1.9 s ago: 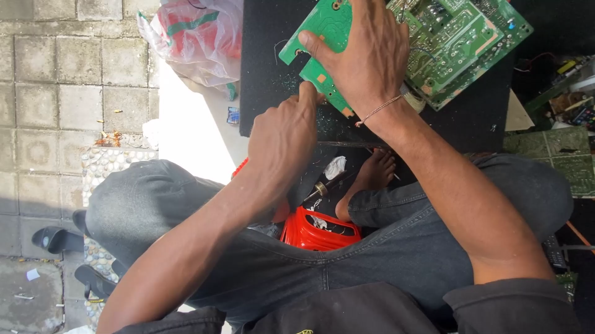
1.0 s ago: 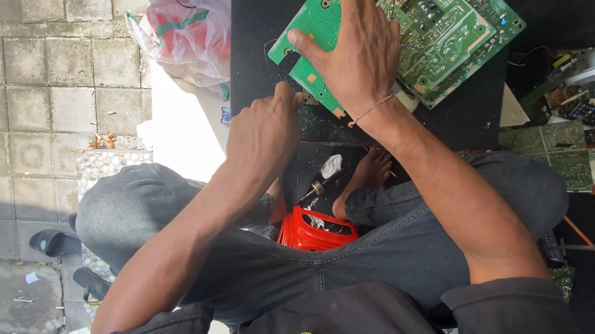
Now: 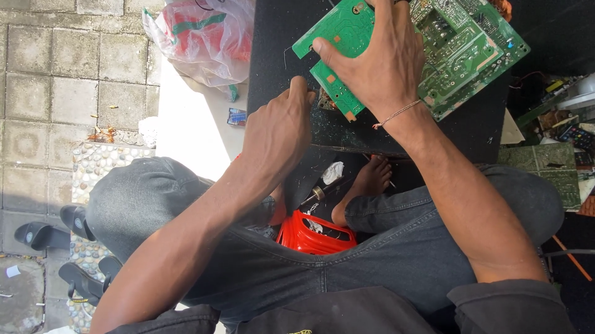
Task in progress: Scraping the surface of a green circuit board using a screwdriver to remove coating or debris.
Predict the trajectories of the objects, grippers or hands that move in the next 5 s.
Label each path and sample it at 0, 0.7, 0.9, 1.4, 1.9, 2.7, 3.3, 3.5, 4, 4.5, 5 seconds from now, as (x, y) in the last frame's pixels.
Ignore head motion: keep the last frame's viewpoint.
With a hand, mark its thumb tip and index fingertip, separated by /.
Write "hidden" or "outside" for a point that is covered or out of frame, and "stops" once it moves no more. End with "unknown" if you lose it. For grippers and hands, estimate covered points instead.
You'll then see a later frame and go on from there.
left hand: (313, 96)/(299, 106) (321, 93)/(310, 99) (327, 95)/(311, 100) (330, 96)/(314, 102) (330, 99)/(313, 105) (332, 97)/(313, 105) (333, 102)/(316, 106) stops

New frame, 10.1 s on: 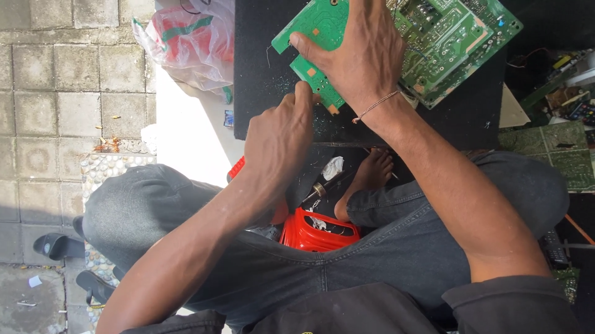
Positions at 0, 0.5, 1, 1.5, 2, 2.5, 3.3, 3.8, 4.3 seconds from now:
left hand: (316, 105)/(300, 106) (319, 103)/(301, 107) (316, 105)/(302, 108) (315, 99)/(298, 104) (317, 100)/(297, 103) (310, 96)/(292, 100) (308, 92)/(289, 99) (308, 91)/(290, 100) (310, 95)/(291, 103)

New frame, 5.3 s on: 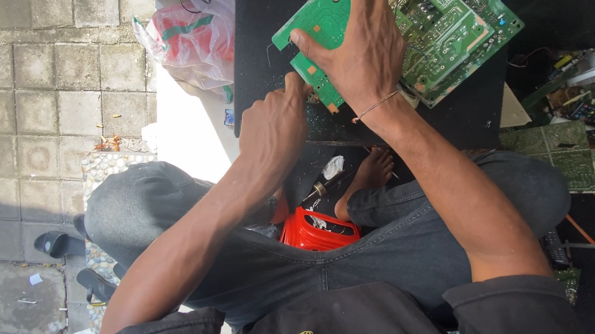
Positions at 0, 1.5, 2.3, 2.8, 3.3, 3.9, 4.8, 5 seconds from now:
left hand: (308, 91)/(290, 98) (303, 83)/(285, 89) (304, 83)/(285, 86) (298, 80)/(282, 87) stops

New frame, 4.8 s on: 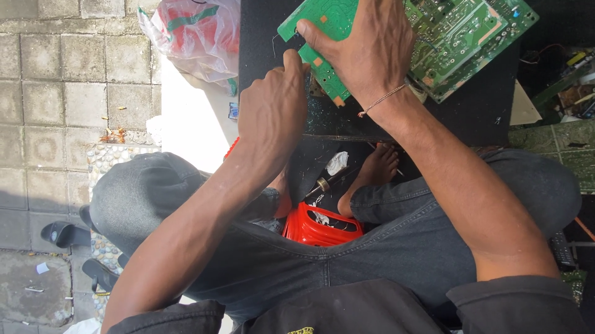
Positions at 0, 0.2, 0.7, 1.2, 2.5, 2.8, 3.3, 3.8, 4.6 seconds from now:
red-handled utility knife: (232, 148) (231, 148) (241, 159) (239, 155) (268, 167) (259, 154) (259, 150) (273, 152) (294, 72)
left hand: (308, 70)/(289, 78) (307, 70)/(288, 76) (324, 90)/(305, 96) (321, 89)/(302, 95) (326, 80)/(297, 102) (316, 63)/(301, 85) (296, 51)/(291, 67) (313, 60)/(304, 79) (334, 88)/(314, 83)

